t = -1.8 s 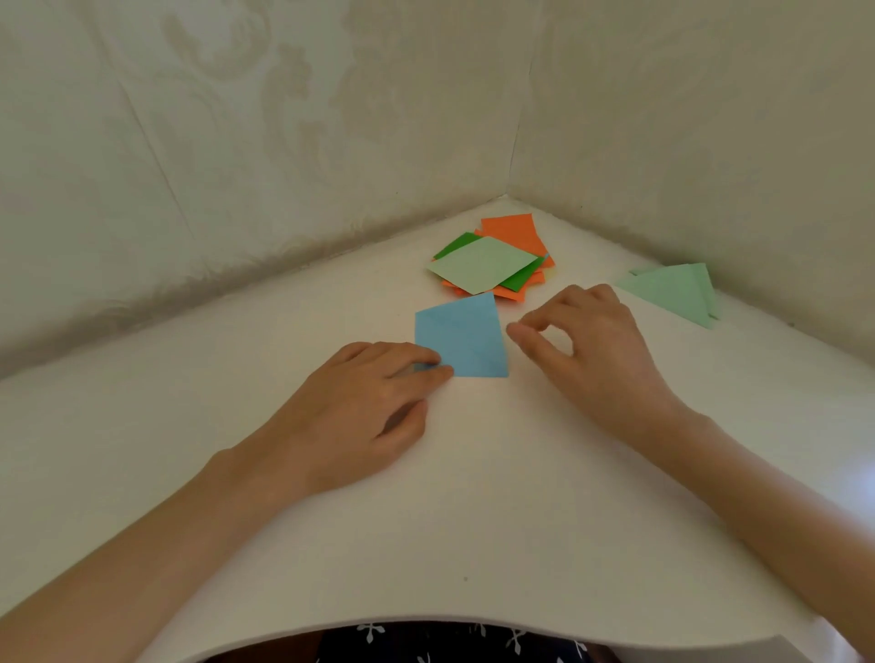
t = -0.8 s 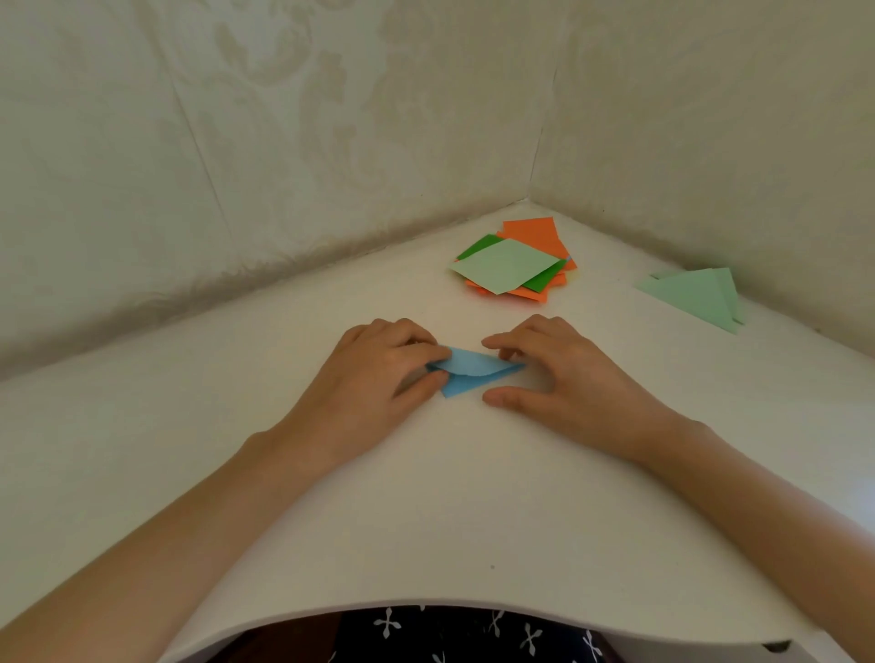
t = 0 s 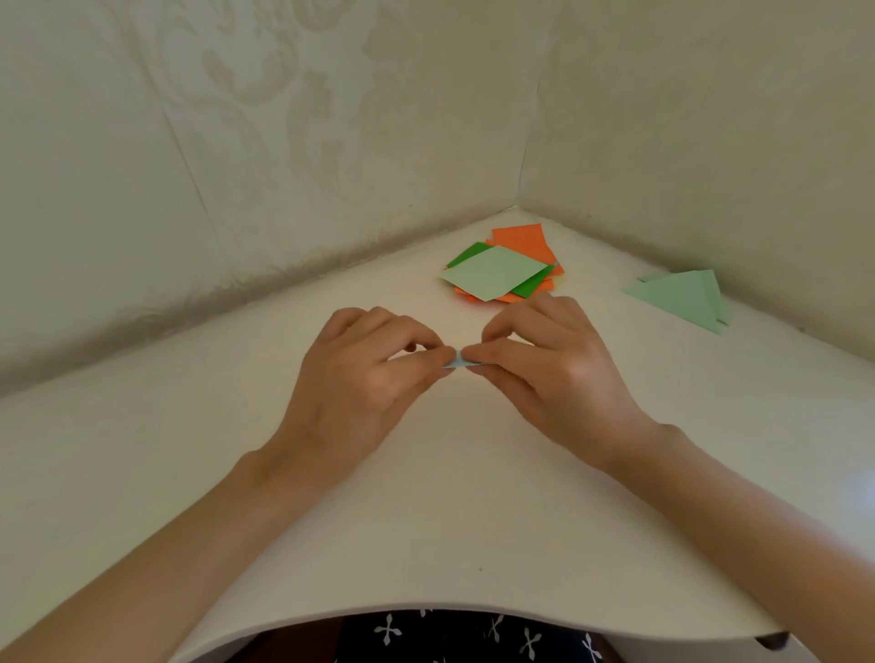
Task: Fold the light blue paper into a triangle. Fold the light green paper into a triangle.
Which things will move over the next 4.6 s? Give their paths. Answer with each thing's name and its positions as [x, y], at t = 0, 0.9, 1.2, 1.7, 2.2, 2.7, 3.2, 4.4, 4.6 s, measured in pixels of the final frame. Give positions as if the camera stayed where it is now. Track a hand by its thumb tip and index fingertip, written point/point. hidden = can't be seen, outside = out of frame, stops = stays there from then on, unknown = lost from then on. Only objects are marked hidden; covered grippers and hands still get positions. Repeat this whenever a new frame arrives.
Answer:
light blue paper: [459, 362] [664, 298] [655, 298] [670, 297] stops
light green paper: [494, 272] [494, 272] [494, 272] [494, 272] [488, 271] [446, 341] [456, 342] [451, 360] [453, 352]
left hand: [442, 352]/[442, 346] [557, 337]/[548, 346] [558, 335]/[551, 346] [458, 318]/[461, 328] [429, 346]/[432, 354] [390, 301]/[412, 318] [429, 352]/[424, 306] [453, 370]/[426, 384] [431, 351]/[420, 365]
right hand: [476, 344]/[473, 344] [698, 332]/[684, 314] [704, 323]/[671, 318] [584, 274]/[574, 265] [485, 298]/[480, 296] [490, 352]/[458, 329] [527, 317]/[495, 257] [467, 372]/[473, 370] [496, 358]/[497, 346]

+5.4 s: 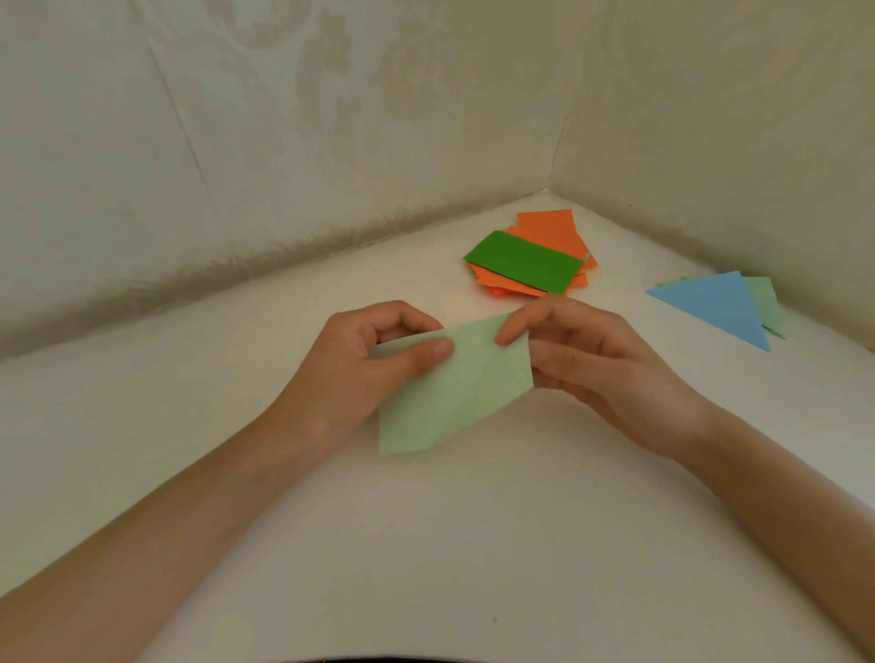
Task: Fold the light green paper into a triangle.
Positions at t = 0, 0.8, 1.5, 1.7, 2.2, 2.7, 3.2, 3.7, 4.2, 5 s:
light green paper: [454, 384] [456, 394] [453, 299] [450, 301] [476, 333] [461, 350] [455, 368] [458, 375] [445, 345] [455, 356]
left hand: [453, 345]/[448, 344] [435, 353]/[472, 377] [490, 359]/[495, 323] [482, 346]/[487, 349] [454, 327]/[421, 246] [479, 360]/[467, 272] [477, 351]/[466, 332] [472, 342]/[471, 341] [443, 311]/[436, 319] [452, 321]/[443, 333]
right hand: [521, 353]/[504, 347] [506, 423]/[479, 404] [491, 354]/[484, 330] [504, 339]/[495, 345] [493, 349]/[530, 365] [481, 362]/[496, 319] [483, 352]/[496, 361] [480, 351]/[501, 364] [515, 321]/[508, 328] [496, 328]/[478, 335]

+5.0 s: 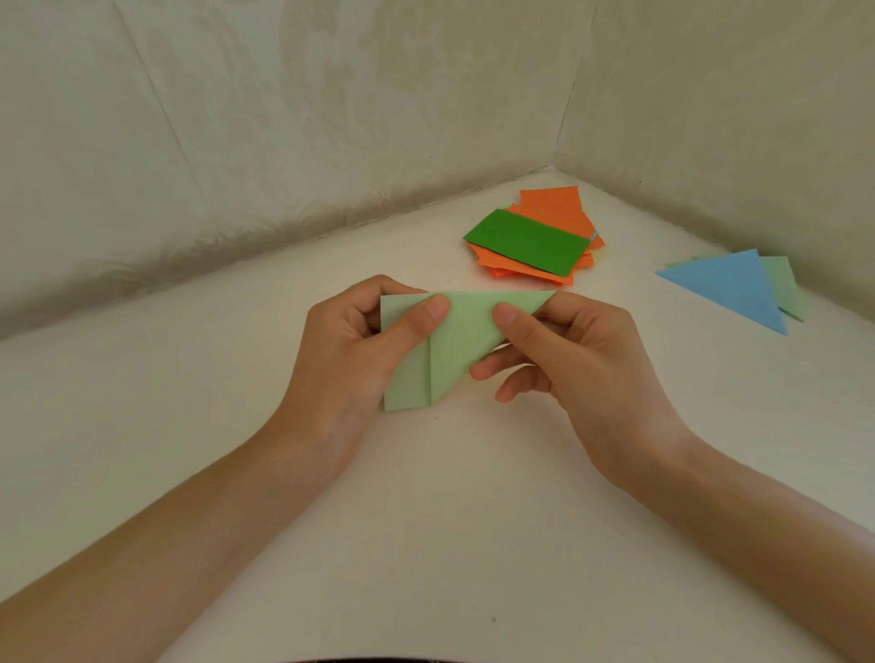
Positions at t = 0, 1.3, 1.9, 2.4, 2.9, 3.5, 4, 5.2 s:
light green paper: [451, 340] [458, 413] [459, 392] [449, 356] [442, 333] [436, 336] [455, 357] [467, 349]
left hand: [448, 302]/[440, 316] [486, 340]/[477, 356] [457, 311]/[454, 331] [418, 278]/[420, 299] [401, 273]/[403, 293] [409, 284]/[406, 300] [411, 304]/[404, 278] [469, 394]/[456, 394]
right hand: [496, 311]/[477, 318] [498, 304]/[499, 357] [471, 325]/[494, 374] [468, 324]/[501, 375] [486, 318]/[515, 366] [466, 374]/[453, 350] [505, 366]/[491, 360] [489, 384]/[491, 374]

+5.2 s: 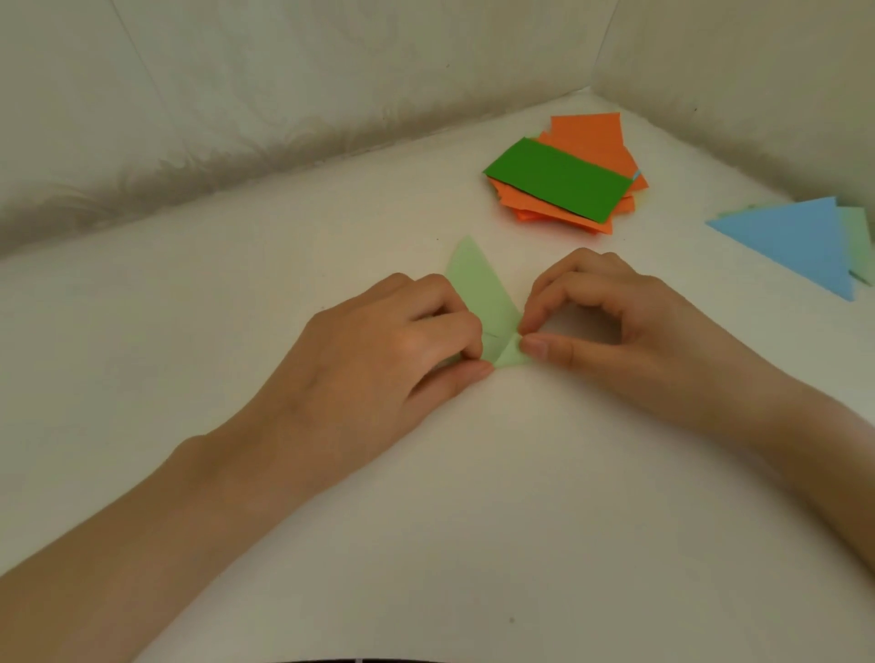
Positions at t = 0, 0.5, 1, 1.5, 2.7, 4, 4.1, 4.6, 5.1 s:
light green paper: [488, 308] [490, 309] [485, 306] [485, 304] [488, 314] [462, 318] [469, 305] [461, 317] [468, 325]
left hand: [490, 362]/[473, 359] [489, 360]/[465, 365] [437, 374]/[496, 352] [437, 378]/[488, 362] [421, 385]/[481, 379] [452, 325]/[456, 299] [424, 335]/[467, 341] [365, 317]/[425, 341] [393, 334]/[420, 348]
right hand: [513, 350]/[515, 337] [517, 354]/[521, 351] [511, 350]/[520, 353] [506, 344]/[516, 346] [527, 340]/[510, 311] [508, 325]/[506, 306] [517, 333]/[479, 318] [548, 347]/[500, 359] [542, 282]/[521, 284]

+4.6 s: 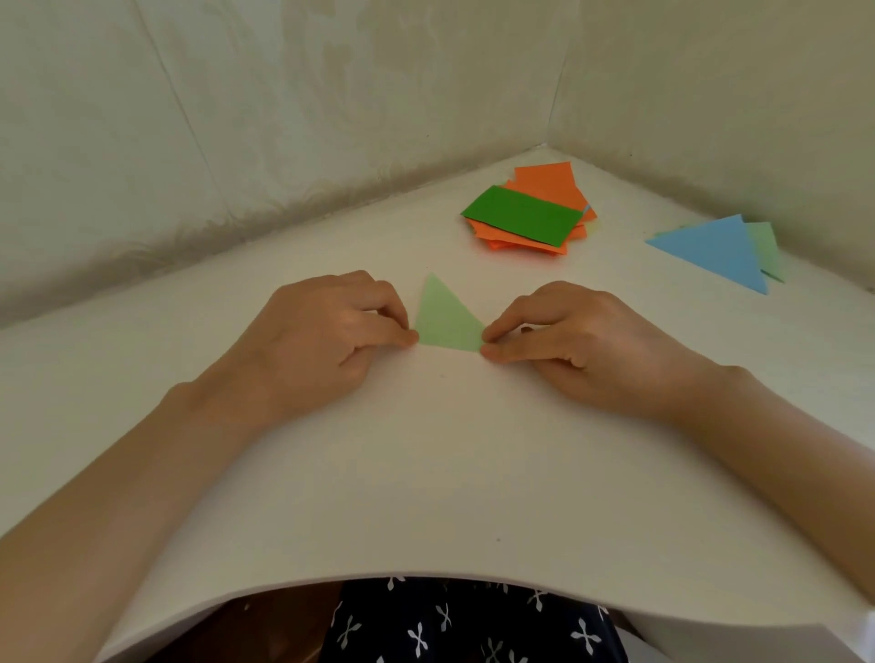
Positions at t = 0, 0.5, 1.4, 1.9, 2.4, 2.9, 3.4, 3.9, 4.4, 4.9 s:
light green paper: [447, 321] [452, 326] [450, 323] [454, 320] [455, 262] [467, 293] [495, 270] [458, 248] [466, 239] [474, 237]
left hand: [371, 323]/[420, 345] [394, 335]/[416, 349] [386, 338]/[404, 348] [461, 340]/[424, 290] [446, 305]/[406, 255] [451, 317]/[426, 258] [436, 315]/[456, 308] [417, 304]/[448, 275] [423, 313]/[448, 270] [462, 307]/[455, 285]
right hand: [516, 339]/[482, 355] [506, 289]/[493, 295] [488, 335]/[462, 336] [481, 333]/[483, 315] [482, 297]/[473, 296] [471, 317]/[488, 272] [520, 266]/[541, 182] [528, 287]/[535, 233] [496, 306]/[502, 262] [510, 268]/[505, 266]

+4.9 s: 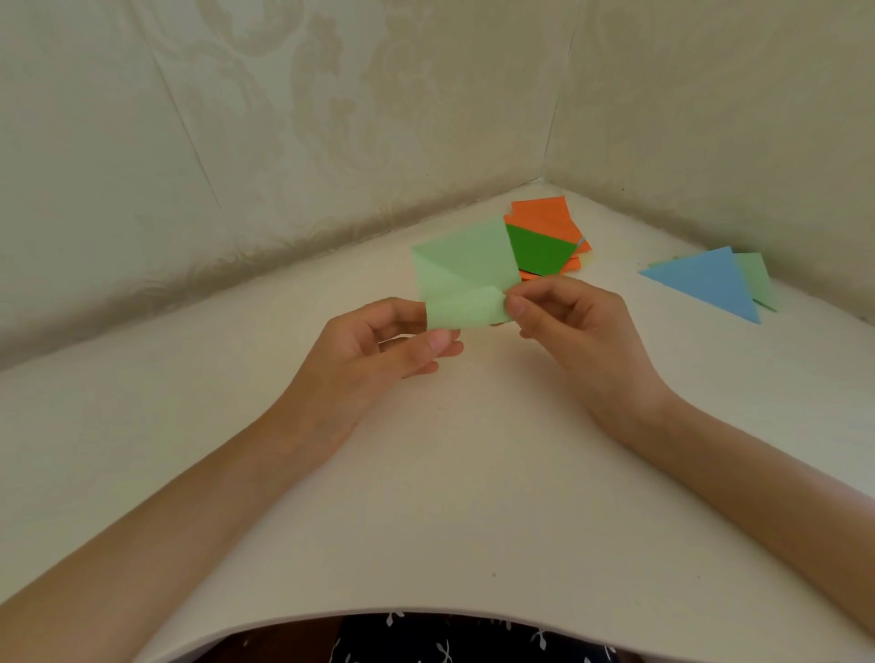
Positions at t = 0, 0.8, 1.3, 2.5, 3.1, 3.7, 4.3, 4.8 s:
light green paper: [469, 275] [440, 317] [435, 353] [461, 367] [469, 360] [456, 360] stops
left hand: [458, 342]/[452, 320] [434, 337]/[443, 313] [444, 340]/[440, 327] [422, 331]/[423, 350] [447, 367]/[444, 355] [466, 417]/[455, 391] [464, 413]/[456, 378] [394, 414]/[384, 377]
right hand: [505, 303]/[500, 301] [498, 306]/[478, 309] [468, 352]/[467, 339] [496, 337]/[494, 354] [509, 342]/[510, 350] [517, 387]/[507, 367] [487, 363]/[476, 354] [487, 376]/[478, 357]

